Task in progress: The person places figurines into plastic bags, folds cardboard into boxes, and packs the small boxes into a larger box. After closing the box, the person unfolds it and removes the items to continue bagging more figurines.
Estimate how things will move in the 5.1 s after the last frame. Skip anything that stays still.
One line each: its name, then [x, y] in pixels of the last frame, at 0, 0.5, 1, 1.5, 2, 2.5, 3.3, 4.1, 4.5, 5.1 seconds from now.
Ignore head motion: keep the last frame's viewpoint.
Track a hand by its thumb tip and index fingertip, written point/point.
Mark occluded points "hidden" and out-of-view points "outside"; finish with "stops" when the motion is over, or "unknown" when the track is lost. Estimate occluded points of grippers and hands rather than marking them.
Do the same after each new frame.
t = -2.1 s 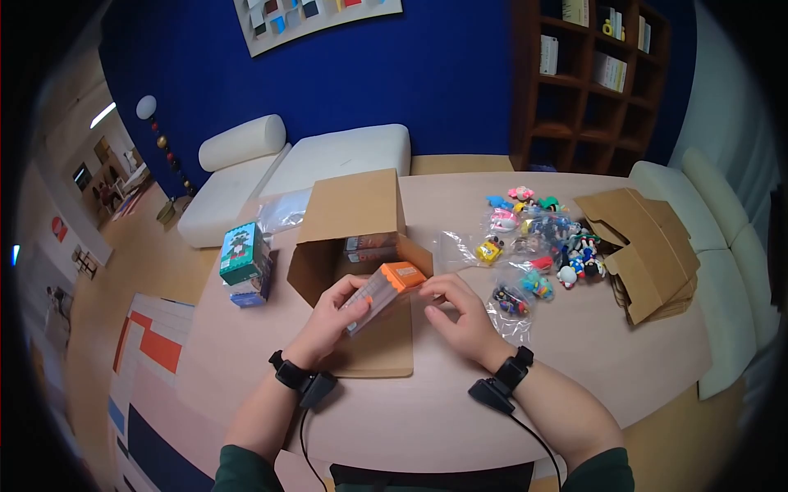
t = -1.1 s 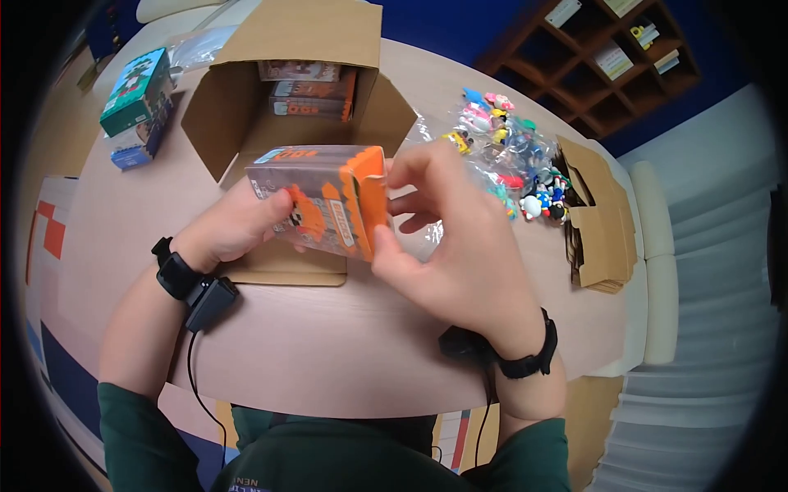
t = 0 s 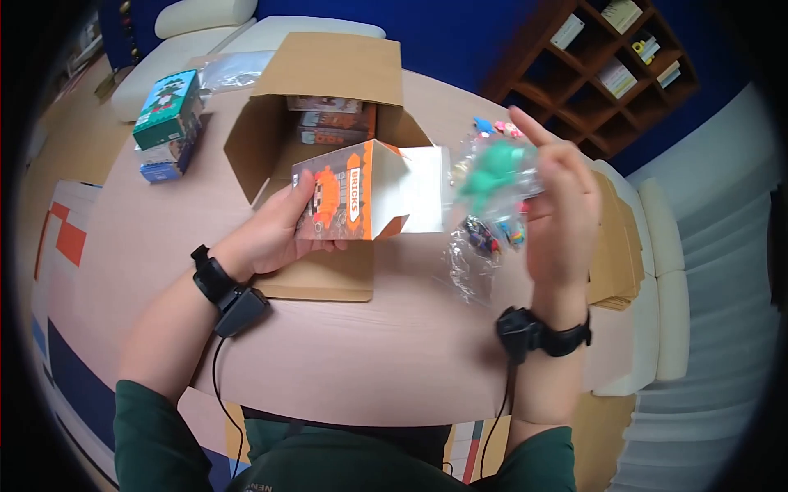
orange and gray toy box: [351, 192] [339, 227] [346, 183] [334, 173] [349, 169] [363, 175] [266, 51] [222, 118] stops
bagged green figurine: [495, 175] [456, 201] stops
bagged blue figurine: hidden hidden hidden hidden [415, 189] [486, 178] hidden [489, 174] stops
left hand: [302, 168]/[349, 186] [289, 141]/[362, 174] [298, 169]/[333, 151] [262, 148]/[292, 139] [299, 162]/[322, 152] [328, 191]/[332, 149] [249, 140]/[269, 83] [218, 119]/[239, 124] [197, 124]/[210, 127] [309, 273]/[351, 229]
right hand: [535, 159]/[530, 168] [510, 199]/[496, 183] [403, 233]/[387, 220] [403, 203]/[377, 199] [453, 186]/[450, 192] [499, 187]/[500, 178] [515, 200]/[558, 149] [425, 235]/[434, 226] [414, 244]/[423, 239] [408, 254]/[418, 252]

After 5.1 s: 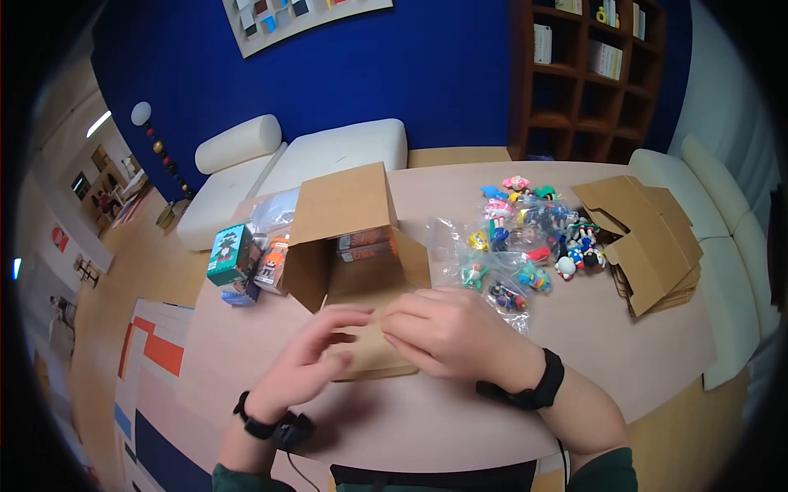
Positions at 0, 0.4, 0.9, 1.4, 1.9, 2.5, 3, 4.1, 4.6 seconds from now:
pink and white toy box: hidden hidden [362, 279] [383, 333] [388, 306] [374, 293] [383, 303] [373, 299] [338, 311]
left hand: [346, 357]/[367, 324] [356, 261]/[356, 238] [371, 295]/[358, 251] [379, 371]/[385, 307] [390, 343]/[384, 277] [378, 333]/[361, 268] [375, 334]/[375, 276] [364, 323]/[326, 250] [329, 333]/[304, 273]
right hand: [398, 334]/[405, 331] [404, 329]/[408, 324] [405, 321]/[406, 322] [404, 338]/[399, 286] [415, 309]/[406, 273] [432, 304]/[412, 288] [420, 294]/[411, 302] [413, 303]/[409, 295] [401, 316]/[384, 319]

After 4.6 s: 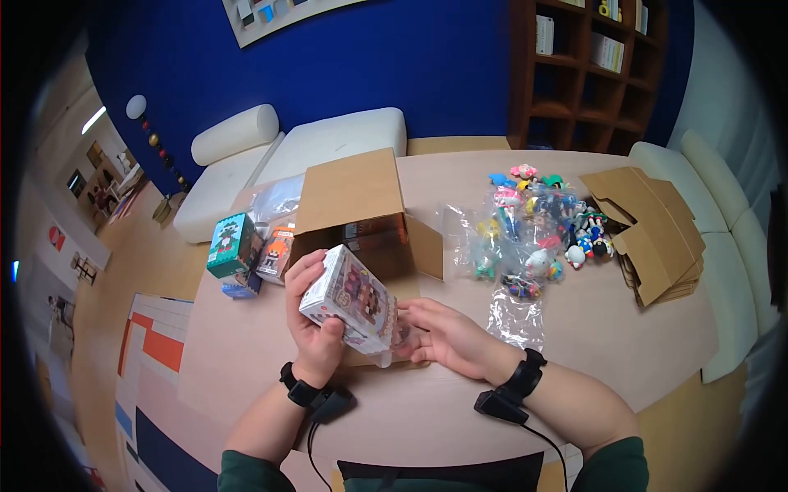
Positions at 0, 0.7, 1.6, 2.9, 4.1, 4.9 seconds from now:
pink and white toy box: [351, 301] [385, 287] [276, 240] [257, 251] stops
orange and gray toy box: [374, 234] [374, 234] [374, 234] [386, 246] [401, 333] [409, 305]
bagged dark-haired figurine: [396, 344] [490, 261] hidden hidden [487, 281] [487, 281]
left hand: [343, 325]/[314, 262] [370, 316]/[360, 266] [282, 260]/[274, 250] [392, 270]/[375, 235] [400, 367]/[402, 305] [371, 288]/[388, 277]
right hand: [415, 306]/[396, 309] [488, 241]/[497, 236] [462, 292]/[476, 281] [462, 292]/[473, 280] [409, 322]/[422, 255] [435, 273]/[429, 246]

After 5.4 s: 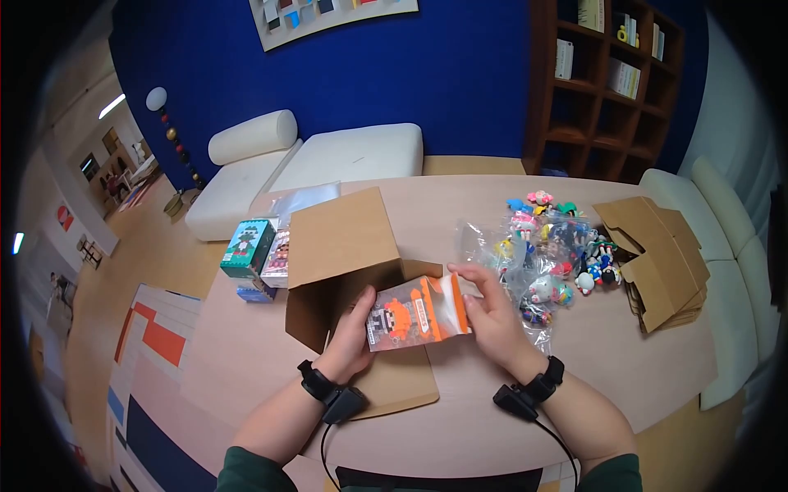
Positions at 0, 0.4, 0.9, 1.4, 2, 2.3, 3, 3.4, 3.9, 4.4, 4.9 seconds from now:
orange and gray toy box: [410, 314] [411, 335] [405, 334] [402, 322] [414, 317] [414, 320] [420, 345] [425, 350] [438, 341] [418, 326] [399, 311]
bagged white and red figurine: hidden hidden hidden [460, 314] [513, 274] stops
left hand: [370, 286]/[392, 293] [377, 292]/[396, 301] [374, 289]/[394, 299] [368, 286]/[388, 295] [372, 288]/[393, 295] [373, 287]/[396, 294] [413, 411]/[388, 287] [399, 425]/[387, 317] [437, 397]/[409, 307] unknown
right hand: [470, 291]/[456, 270] [433, 334]/[447, 323] [451, 334]/[437, 328] [469, 295]/[469, 300] [546, 224]/[544, 216] [482, 284]/[477, 267] [454, 325]/[432, 324] [460, 319]/[431, 317] [457, 309]/[449, 307] [514, 271]/[506, 266] [470, 306]/[464, 293]

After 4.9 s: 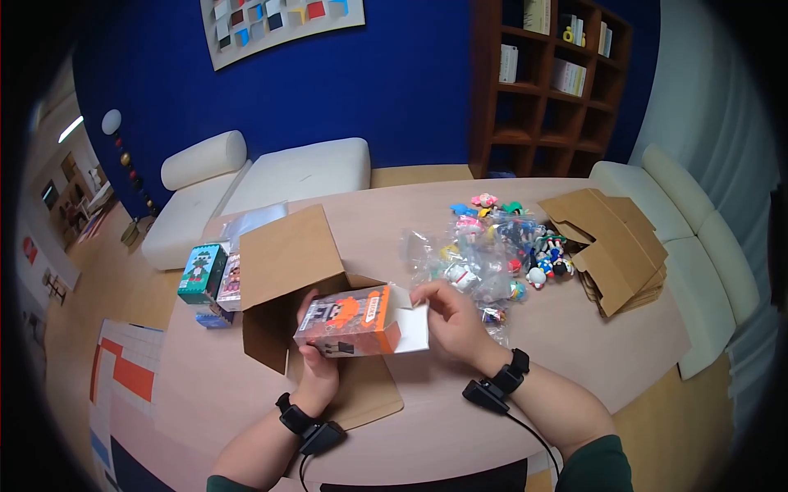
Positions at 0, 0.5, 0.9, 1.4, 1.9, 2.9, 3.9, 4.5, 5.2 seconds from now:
orange and gray toy box: [350, 322] [382, 326] [199, 235] [214, 251] [227, 252] [224, 258] [242, 257] stops
large brown cardboard box: [299, 287] [299, 287] [299, 287] [299, 287] [299, 287] [299, 287] [299, 287] [319, 290] [357, 238]
bagged yellow striped figurine: [432, 305] [420, 305] [411, 305] [411, 305] [411, 305] [411, 305] [411, 305] [411, 305] hidden
left hand: [303, 350]/[315, 290] [393, 383]/[377, 315] [227, 307]/[179, 267] [225, 275]/[184, 264] [236, 272]/[201, 258] [294, 311]/[284, 266] [250, 275]/[236, 257] [316, 277]/[331, 281] [337, 288]/[348, 266]
right hand: [420, 311]/[412, 299] [403, 329]/[395, 303] [384, 383]/[367, 367] [383, 380]/[369, 372] [382, 378]/[370, 373] [382, 378]/[373, 373] [384, 372]/[376, 370] [382, 368]/[375, 367] [381, 387]/[372, 382]

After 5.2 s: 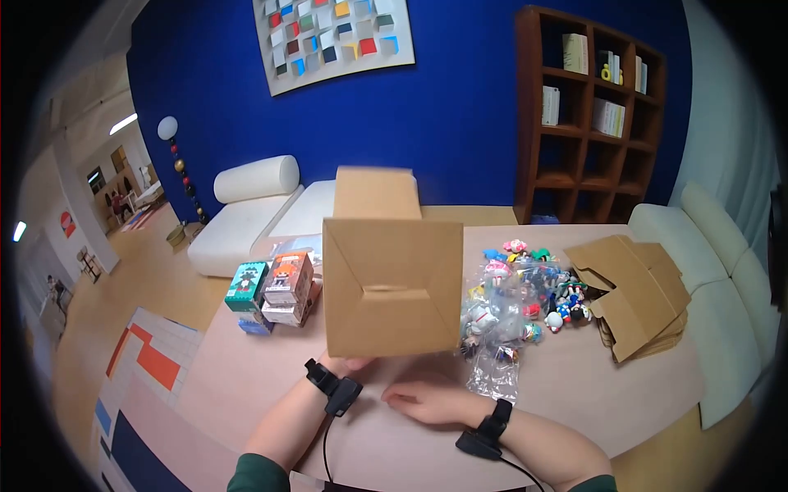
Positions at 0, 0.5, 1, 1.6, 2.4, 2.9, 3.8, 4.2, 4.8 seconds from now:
large brown cardboard box: [392, 273] [395, 303] [391, 294] [394, 308] [409, 307] [421, 310] [371, 349] [384, 250] [445, 228]
left hand: [368, 313]/[381, 296] [377, 314]/[394, 308] [375, 309]/[397, 308] [375, 314]/[394, 311] [376, 310]/[396, 308] [377, 307]/[396, 306] [377, 304]/[386, 281] [374, 311]/[368, 266] [369, 319]/[383, 286]
right hand: [395, 402]/[387, 398] [415, 348]/[412, 313] [421, 361]/[436, 335] [414, 368]/[418, 324] [457, 369]/[476, 324] [484, 298]/[502, 236] [433, 408]/[409, 345] [489, 294]/[491, 281] [526, 292]/[523, 271]

